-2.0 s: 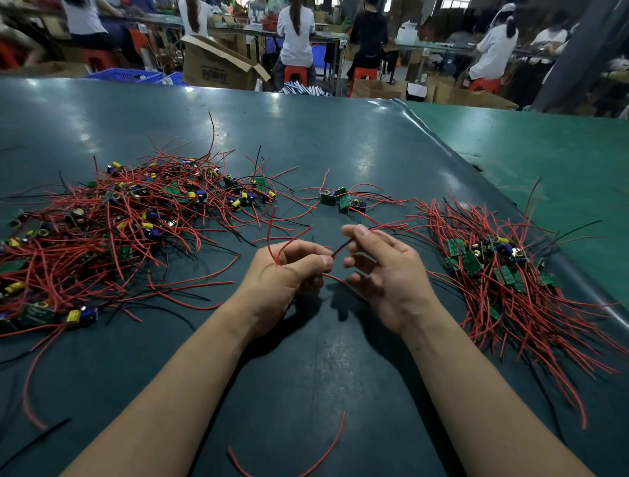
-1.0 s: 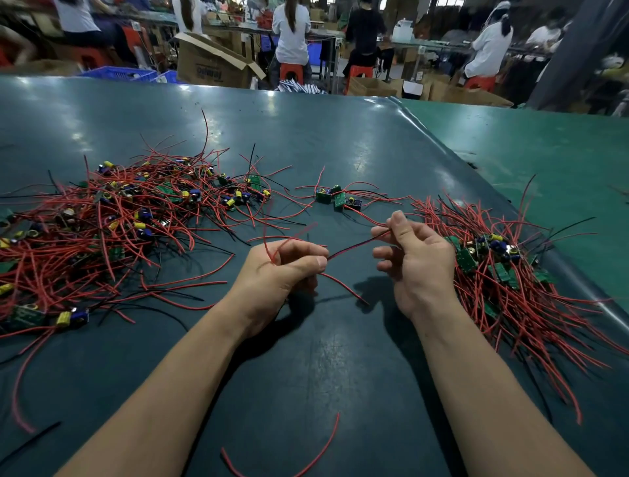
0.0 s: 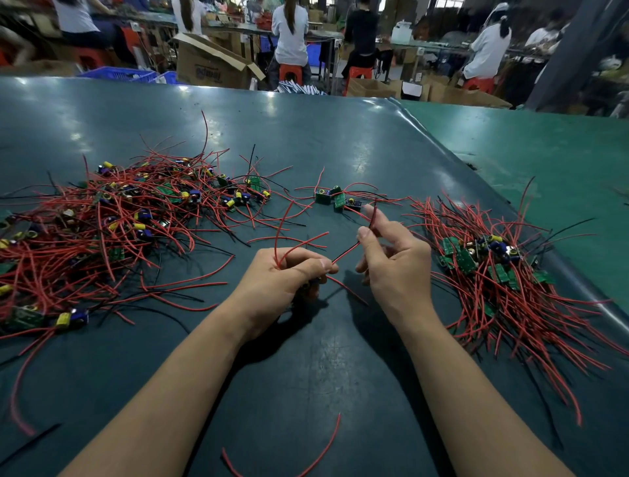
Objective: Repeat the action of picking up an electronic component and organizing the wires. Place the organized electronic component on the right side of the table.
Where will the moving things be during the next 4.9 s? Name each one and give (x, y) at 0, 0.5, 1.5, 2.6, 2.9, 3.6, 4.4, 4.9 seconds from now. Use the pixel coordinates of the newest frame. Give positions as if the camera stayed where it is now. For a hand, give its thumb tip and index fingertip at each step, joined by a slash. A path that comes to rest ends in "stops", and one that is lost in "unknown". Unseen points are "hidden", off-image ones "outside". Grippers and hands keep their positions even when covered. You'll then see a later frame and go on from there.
small circuit board with red and black wires: (318, 267) (324, 268) (320, 260) (323, 246) (326, 249) (321, 244) (319, 249) (325, 246)
left hand: (327, 264)/(335, 271) (335, 266)/(342, 272) (325, 259)/(331, 265) (320, 251)/(315, 240) (315, 244)/(317, 244) (266, 215)/(278, 221) (246, 216)/(255, 236) (253, 224)/(236, 239)
right hand: (363, 230)/(364, 209) (388, 224)/(384, 215) (331, 251)/(323, 253) (350, 230)/(345, 236) (321, 248)/(325, 244) (323, 246)/(331, 245) (324, 248)/(328, 249) (329, 246)/(332, 245)

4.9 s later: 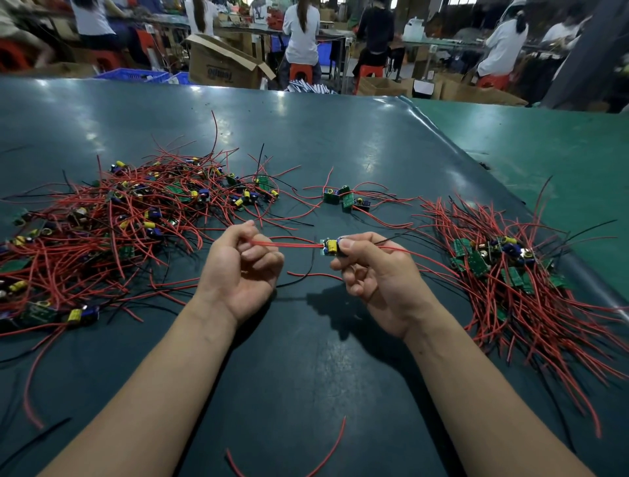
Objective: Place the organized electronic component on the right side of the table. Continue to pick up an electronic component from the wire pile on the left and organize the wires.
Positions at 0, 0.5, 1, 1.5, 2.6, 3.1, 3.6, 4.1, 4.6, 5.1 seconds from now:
small circuit board with red and black wires: (332, 247) (333, 235) (340, 241) (463, 238) stops
small circuit board with red and black wires: hidden hidden hidden hidden hidden (289, 237) (314, 261) (320, 268) (332, 262) (344, 256)
small circuit board with red and black wires: hidden hidden hidden hidden hidden hidden hidden hidden (222, 236) (237, 245)
tangled bunch of green boards with red wires: hidden hidden hidden hidden hidden (246, 259) (285, 252) (304, 257) (197, 243) (200, 254)
left hand: (260, 224)/(243, 239) (310, 223)/(326, 235) (242, 208)/(252, 210) (273, 223)/(282, 226) (195, 240)/(195, 208) (317, 271)/(339, 254) (294, 266)/(300, 241) (344, 300)/(332, 233) (221, 248)/(206, 218) (331, 249)/(329, 241)
right hand: (336, 247)/(340, 246) (339, 237)/(341, 234) (347, 241)/(356, 242) (425, 225)/(423, 221) (368, 242)/(361, 235) (351, 248)/(345, 240) (330, 262)/(330, 240) (356, 231)/(355, 231) (379, 234)/(379, 217) (334, 261)/(341, 221)

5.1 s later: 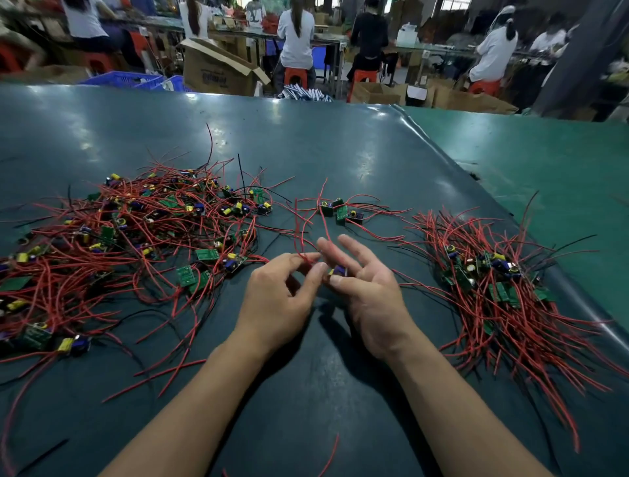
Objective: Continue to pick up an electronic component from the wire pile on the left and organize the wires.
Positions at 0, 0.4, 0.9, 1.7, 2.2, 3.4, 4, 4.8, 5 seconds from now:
small circuit board with red and black wires: (337, 272) (317, 273) (328, 274) (315, 268) (310, 262) (318, 252) (327, 264) stops
left hand: (325, 266)/(322, 257) (309, 257)/(311, 260) (321, 272)/(310, 265) (313, 268)/(312, 263) (306, 263)/(306, 258) (310, 272)/(308, 248) (327, 274)/(322, 253) (323, 276)/(318, 261) (329, 276)/(323, 263)
right hand: (328, 277)/(335, 237) (320, 278)/(317, 269) (331, 269)/(334, 266) (361, 249)/(348, 259) (385, 240)/(374, 249) (314, 274)/(319, 242) (339, 254)/(332, 250) (336, 257)/(332, 259) (339, 258)/(343, 262)

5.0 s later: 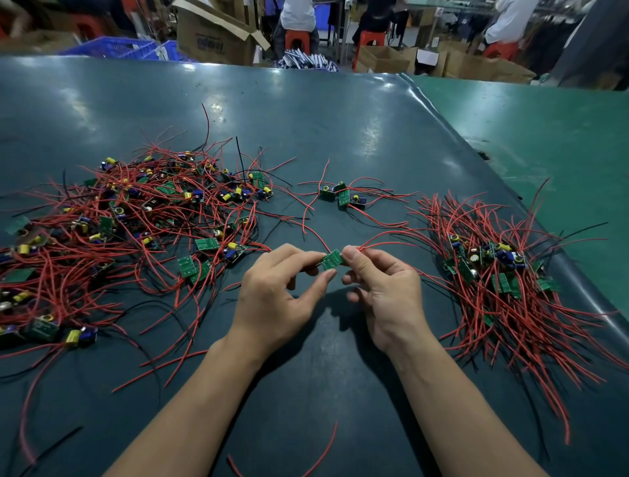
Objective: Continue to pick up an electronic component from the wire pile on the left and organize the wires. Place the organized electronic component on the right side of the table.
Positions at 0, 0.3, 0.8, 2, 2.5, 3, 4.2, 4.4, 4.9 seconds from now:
small circuit board with red and black wires: (331, 260) (323, 257) (312, 257) (329, 259) (320, 256) (330, 260) (382, 238) (457, 245) (455, 247)
left hand: (329, 269)/(324, 255) (321, 266)/(314, 253) (311, 265)/(307, 256) (327, 268)/(323, 258) (318, 263)/(313, 256) (325, 269)/(321, 262) (276, 236)/(277, 232) (250, 236)/(237, 222) (234, 253)/(221, 244)
right hand: (340, 251)/(343, 256) (348, 248)/(342, 249) (349, 248)/(350, 256) (360, 240)/(361, 251) (377, 239)/(390, 246) (349, 246)/(338, 249) (385, 227)/(377, 256) (475, 218)/(455, 233) (459, 234)/(433, 228)

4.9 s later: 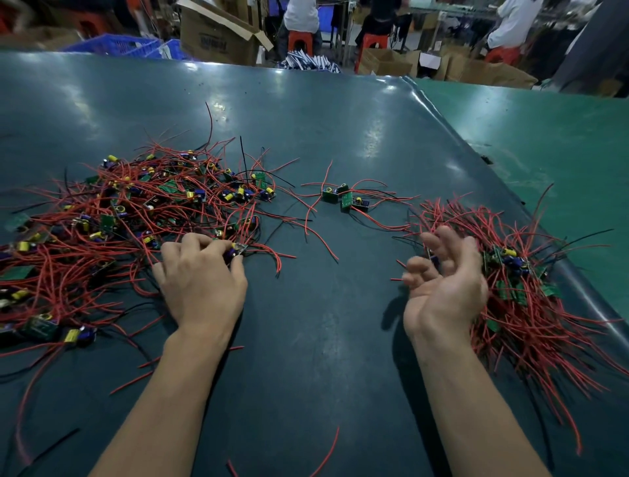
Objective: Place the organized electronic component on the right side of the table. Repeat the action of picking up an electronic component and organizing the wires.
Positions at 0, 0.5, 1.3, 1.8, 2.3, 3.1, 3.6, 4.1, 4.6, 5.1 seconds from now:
small circuit board with red and black wires: (232, 253) (330, 260) (318, 258) (326, 262) (297, 237) (277, 239) (289, 241) (300, 255) (323, 265) (315, 266)
left hand: (236, 254)/(223, 244) (311, 260)/(323, 239) (327, 261)/(325, 256) (328, 267)/(328, 267) (298, 240)/(300, 242) (285, 236)/(282, 238) (298, 237)/(289, 244) (310, 258)/(304, 241) (323, 274)/(323, 254) (316, 273)/(315, 256)
right hand: (464, 238)/(437, 232) (334, 254)/(321, 254) (339, 254)/(334, 257) (378, 237)/(367, 241) (394, 240)/(389, 244) (413, 240)/(414, 247) (310, 271)/(319, 230) (305, 278)/(298, 254) (349, 247)/(352, 257) (409, 237)/(405, 231)

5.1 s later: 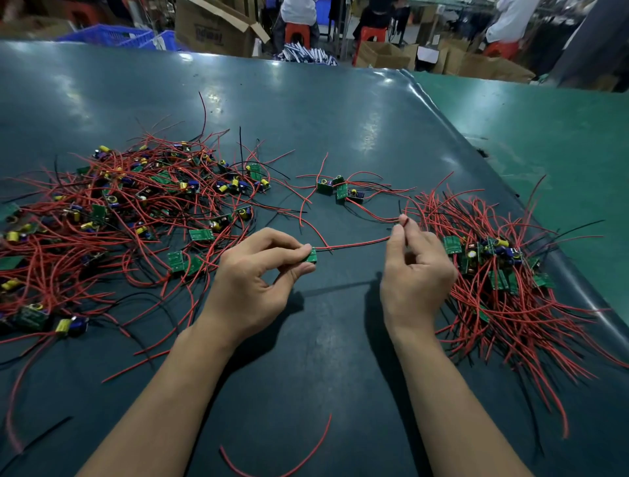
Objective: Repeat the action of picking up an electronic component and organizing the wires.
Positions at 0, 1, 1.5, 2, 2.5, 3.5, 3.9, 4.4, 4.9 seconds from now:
small circuit board with red and black wires: (309, 256) (320, 261) (293, 230) (312, 247) (323, 256) hidden hidden hidden hidden
small circuit board with red and black wires: (220, 222) (220, 222) (220, 222) (220, 222) (220, 222) (220, 222) (219, 224) (205, 226) (358, 253)
left hand: (309, 262)/(308, 246) (319, 268)/(316, 256) (288, 239)/(285, 226) (301, 253)/(297, 222) (307, 260)/(311, 242) (227, 247)/(211, 228) (218, 237)/(204, 229) (191, 216)/(193, 214) (339, 271)/(330, 287)
right hand: (402, 227)/(399, 221) (349, 238)/(356, 245) (320, 242)/(311, 272) (321, 249)/(313, 249) (332, 247)/(350, 252) (445, 232)/(423, 241) (394, 230)/(374, 246) (358, 235)/(348, 244) (361, 231)/(346, 227)

